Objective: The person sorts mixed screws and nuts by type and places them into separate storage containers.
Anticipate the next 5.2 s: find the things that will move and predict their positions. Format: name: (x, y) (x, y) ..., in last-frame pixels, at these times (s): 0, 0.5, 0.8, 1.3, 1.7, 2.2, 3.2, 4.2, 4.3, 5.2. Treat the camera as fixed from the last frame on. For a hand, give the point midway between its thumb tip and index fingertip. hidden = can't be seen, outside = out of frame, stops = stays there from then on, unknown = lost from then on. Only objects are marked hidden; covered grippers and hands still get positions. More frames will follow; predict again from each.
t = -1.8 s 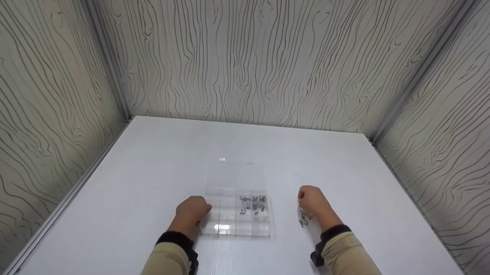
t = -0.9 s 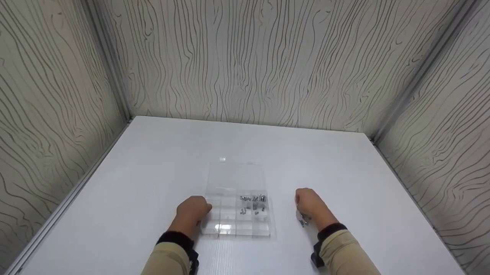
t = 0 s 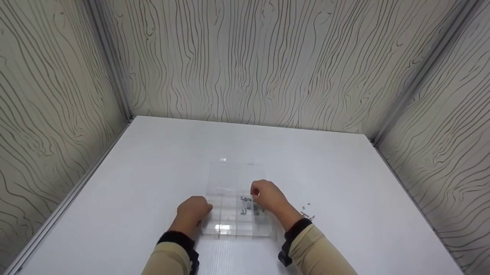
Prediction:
small metal screw: (303, 208) (303, 208) hidden hidden hidden (300, 207) (251, 200) hidden hidden hidden
right hand: (259, 203) (261, 204) (276, 200) (302, 205) (311, 213) (308, 211) (259, 203) (304, 199) (309, 201) unknown

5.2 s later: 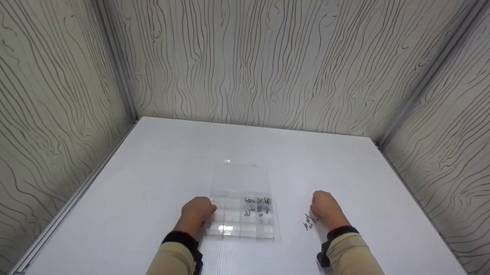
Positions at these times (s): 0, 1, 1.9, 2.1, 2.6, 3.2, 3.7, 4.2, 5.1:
small metal screw: hidden hidden hidden hidden hidden (303, 212) (277, 199) (268, 199) hidden

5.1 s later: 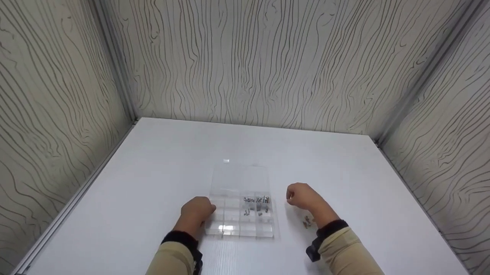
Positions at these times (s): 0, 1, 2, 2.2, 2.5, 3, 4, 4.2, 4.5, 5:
small metal screw: hidden hidden hidden (296, 209) (280, 201) (255, 196) hidden hidden hidden hidden
right hand: (294, 208) (311, 225) (310, 218) (303, 212) (287, 203) (260, 200) (275, 198) (285, 201) (303, 209) unknown

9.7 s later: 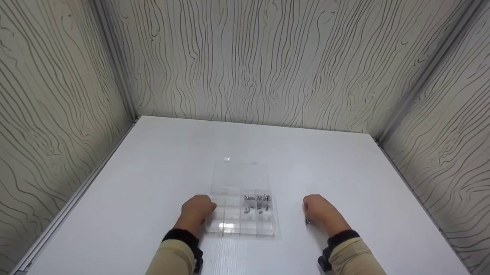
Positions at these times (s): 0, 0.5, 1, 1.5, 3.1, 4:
right hand: (314, 220) (309, 215) (272, 208) (258, 212) (316, 218) (270, 205)

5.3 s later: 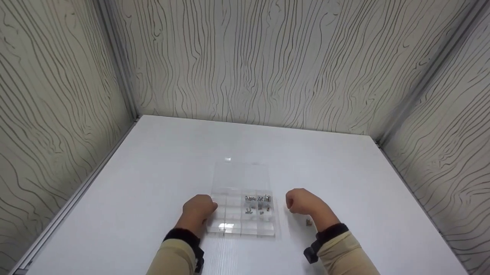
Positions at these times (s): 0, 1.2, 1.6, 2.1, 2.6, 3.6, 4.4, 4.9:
right hand: (297, 216) (314, 222) (311, 221) (288, 207) (276, 203) (315, 220) (303, 214) (266, 212)

